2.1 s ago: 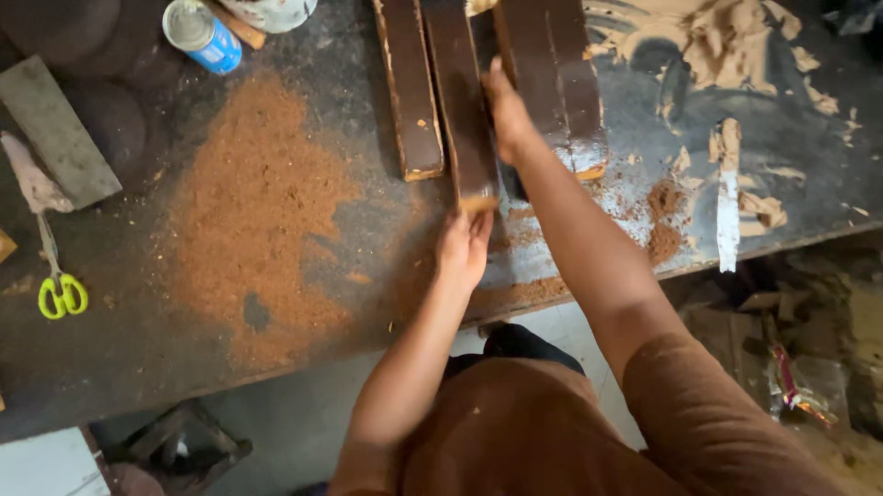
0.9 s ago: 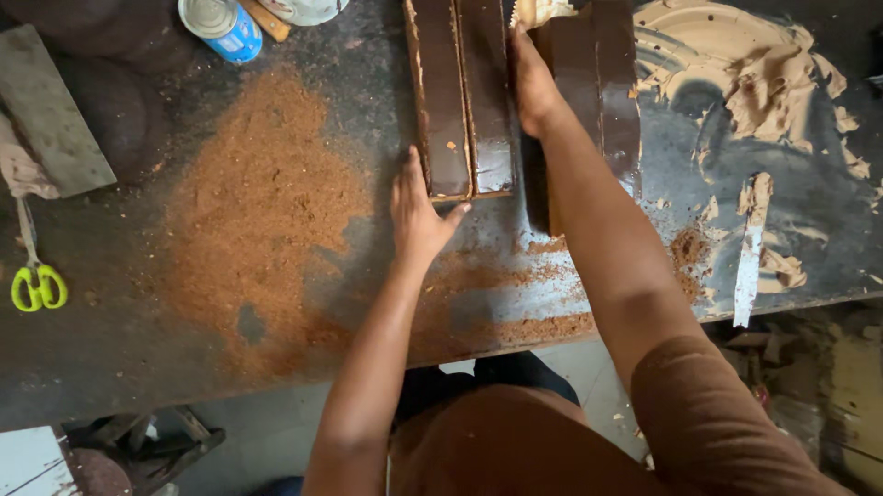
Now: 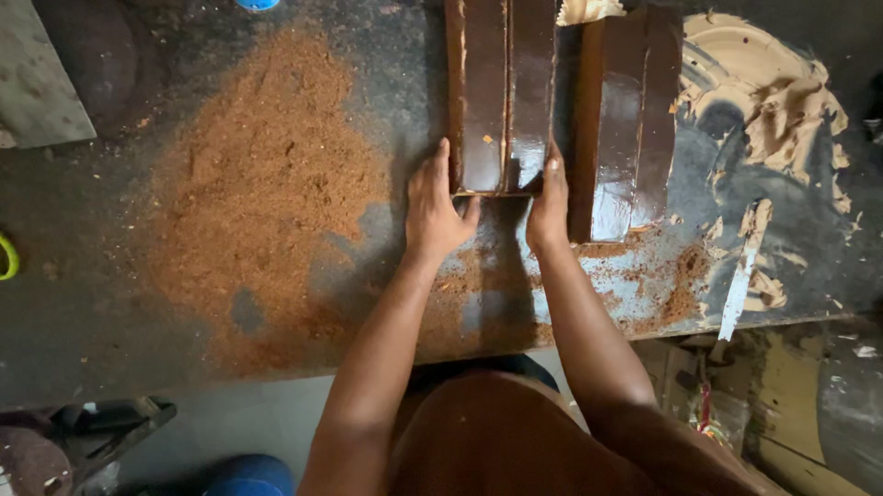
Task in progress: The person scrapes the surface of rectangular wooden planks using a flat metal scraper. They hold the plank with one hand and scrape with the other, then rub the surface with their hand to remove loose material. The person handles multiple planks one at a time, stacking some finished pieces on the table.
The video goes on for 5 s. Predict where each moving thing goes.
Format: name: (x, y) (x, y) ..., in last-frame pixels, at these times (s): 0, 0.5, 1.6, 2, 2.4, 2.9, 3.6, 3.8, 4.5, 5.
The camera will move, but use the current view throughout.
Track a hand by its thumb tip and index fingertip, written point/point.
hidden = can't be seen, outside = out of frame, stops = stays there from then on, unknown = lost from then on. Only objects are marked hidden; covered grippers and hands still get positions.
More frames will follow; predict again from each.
chocolate-topped cake bar: (531, 85) (529, 100) (528, 112) (528, 112) (528, 112) (528, 112) (520, 84) (521, 93) (589, 341) (435, 291)
chocolate-topped cake bar: (480, 85) (479, 102) stops
left hand: (474, 197)/(440, 140) (485, 205)/(446, 146) (471, 207)/(445, 141) (464, 193)/(424, 140) (312, 272)/(270, 240) (325, 261)/(302, 230) (389, 228)/(359, 193) (386, 233)/(357, 199) (517, 307)/(585, 259) (373, 337)/(309, 291)
right hand: (558, 156)/(552, 134) (581, 31)/(561, 12) (619, 301)/(655, 278) (507, 278)/(524, 240) (338, 232)/(357, 189) (392, 229)/(430, 201) (496, 174)/(571, 139) (494, 196)/(567, 172) (621, 375)/(681, 369) (503, 284)/(530, 266)

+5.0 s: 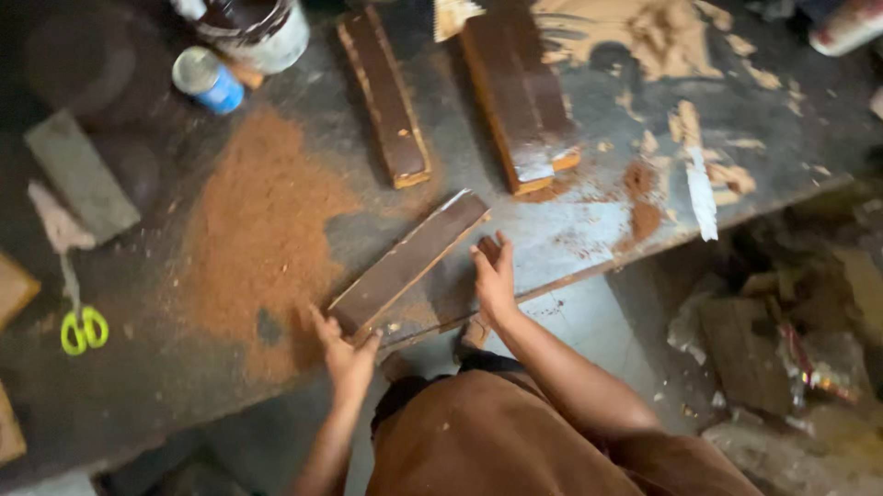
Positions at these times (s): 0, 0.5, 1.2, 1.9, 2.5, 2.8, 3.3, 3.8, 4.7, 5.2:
chocolate-topped cake bar: (410, 265) (422, 160) (392, 90) (351, 93) (388, 72) stops
chocolate-topped cake bar: (385, 96) (385, 96) (385, 96) (315, 104) (346, 83) stops
chocolate-topped cake bar: (505, 102) (505, 102) (505, 102) (505, 102) (505, 102) (505, 102) (487, 87) (504, 232) (499, 248) (514, 228)
flat metal scraper blade: (697, 171) (697, 171) (697, 171) (697, 171) (697, 171) (697, 171) (697, 171) (697, 171) (663, 163) (670, 160)
left hand: (377, 327)/(311, 303) (439, 264)/(403, 258) (422, 208)/(382, 205) (375, 186)/(302, 155) (371, 196)/(335, 170) (378, 199)/(344, 179) (379, 225)/(353, 193) (429, 254)/(397, 187) (464, 294)/(445, 278) (533, 257)/(513, 218)
right hand: (475, 247)/(497, 227) (435, 94)/(413, 100) (404, 24)/(384, 43) (372, 50)/(357, 58) (417, 149)/(437, 100) (488, 191)/(548, 167) (477, 179)/(529, 158) (588, 251)/(618, 227) (639, 223)/(660, 210) (663, 206)/(663, 192)

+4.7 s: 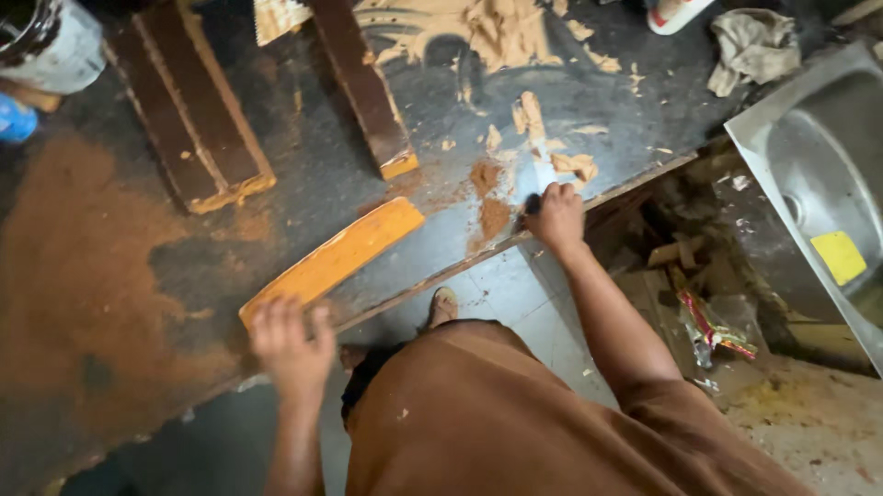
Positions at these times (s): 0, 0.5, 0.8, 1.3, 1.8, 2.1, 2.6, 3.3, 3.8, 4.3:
chocolate-topped cake bar: (333, 262) (334, 242) (346, 237) (354, 252) (354, 252) (354, 252) (346, 261) (333, 255) (350, 251) (368, 247)
flat metal scraper blade: (539, 149) (554, 143) (637, 175) (560, 215) (601, 180) (616, 188) (436, 240) (418, 227) (341, 303) (362, 304)
left hand: (316, 308)/(289, 296) (390, 263)/(365, 226) (405, 257)/(375, 221) (460, 254)/(431, 224) (518, 259)/(488, 227) (464, 275)/(427, 250) (291, 308)/(260, 304) (281, 316)/(282, 297) (279, 319)/(286, 303) (279, 313)/(293, 299)
right hand: (526, 212)/(545, 197) (553, 191)/(555, 177) (637, 218)/(647, 200) (580, 244)/(567, 229) (628, 222)/(630, 201) (631, 224)/(629, 207) (467, 291)/(470, 266) (452, 269)/(454, 247) (375, 353)/(375, 325) (409, 331)/(407, 323)

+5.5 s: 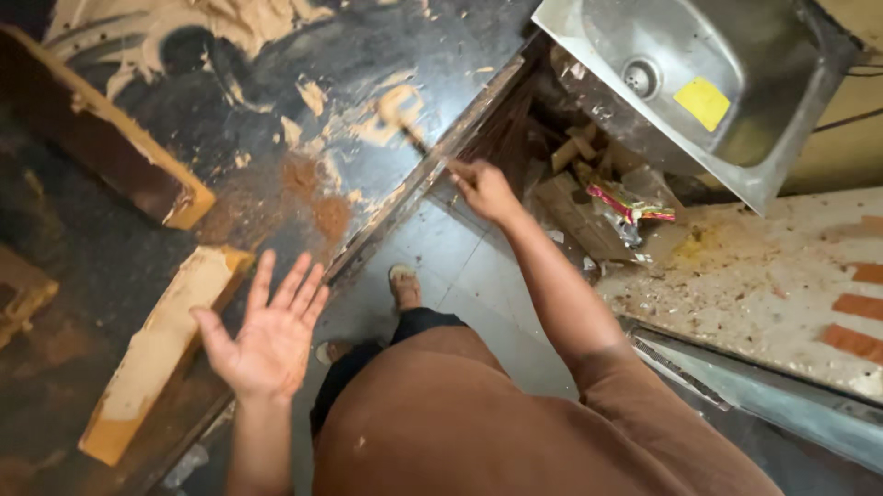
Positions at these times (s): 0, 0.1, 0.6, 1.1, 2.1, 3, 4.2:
flat metal scraper blade: (417, 138) (416, 176) (227, 313) outside (194, 306) (108, 401) (112, 400)
left hand: (191, 309)/(274, 249) (187, 314)/(267, 251) (308, 386)/(309, 369) outside (206, 400)/(208, 390) (116, 419)/(124, 404) (61, 435)/(75, 412)
right hand: (456, 175)/(451, 168) (447, 194)/(435, 197) (284, 325)/(280, 306) outside (274, 331)/(254, 302) (202, 382)/(184, 369) (215, 386)/(175, 372)

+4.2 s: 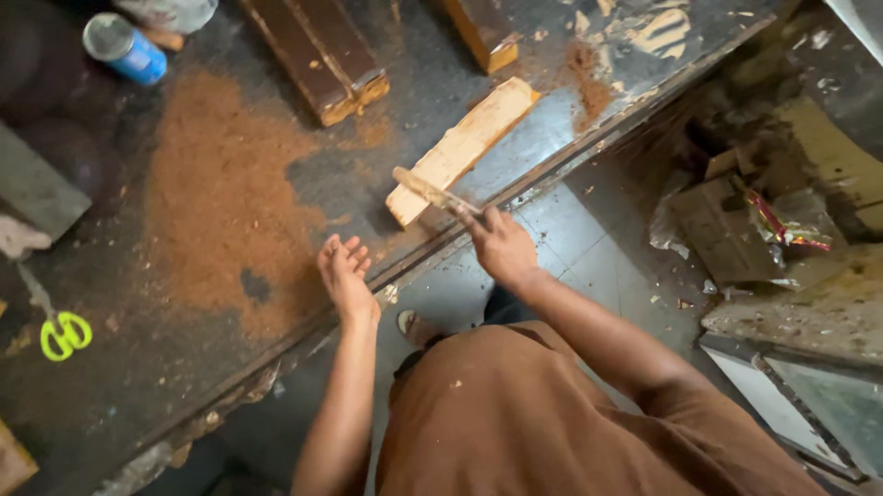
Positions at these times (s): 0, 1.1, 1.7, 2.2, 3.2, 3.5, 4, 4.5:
chocolate-topped cake bar: (462, 150) (462, 150) (462, 150) (462, 150) (487, 130) (481, 137) (482, 135) (467, 130)
flat metal scraper blade: (439, 196) hidden hidden outside stops
left hand: (336, 245)/(336, 238) (212, 277)/(213, 275) (236, 461)/(224, 450) (245, 285)/(226, 281) (373, 200)/(367, 190) (392, 211)/(386, 208) (435, 204)/(414, 212) (425, 155)/(404, 161)
right hand: (477, 232)/(456, 207) (282, 273)/(271, 246) (198, 480)/(188, 467) (285, 231)/(277, 239) (484, 134)/(480, 95) (507, 127)/(519, 74) (496, 139)/(491, 103) (538, 84)/(537, 90)

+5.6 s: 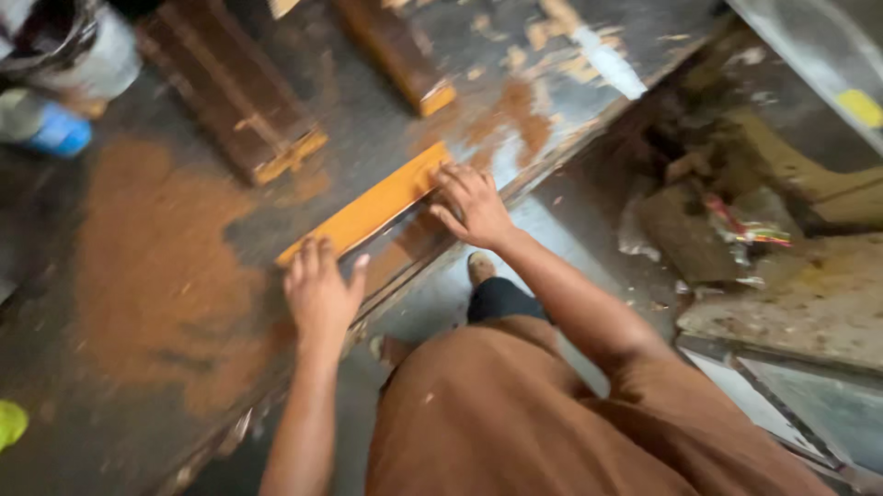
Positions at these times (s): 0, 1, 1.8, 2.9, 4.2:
chocolate-topped cake bar: (367, 211) (338, 211) (351, 201) (353, 197) (393, 207)
flat metal scraper blade: (593, 45) (578, 59) (549, 50) (608, 66) (459, 193)
left hand: (362, 259)/(327, 241) (429, 174)/(383, 163) (450, 167)/(399, 149) (464, 155)/(410, 130) (321, 271)/(303, 258)
right hand: (442, 208)/(443, 171) (578, 103)/(574, 100) (550, 118)/(559, 80) (617, 121)/(611, 108) (483, 242)/(486, 235)

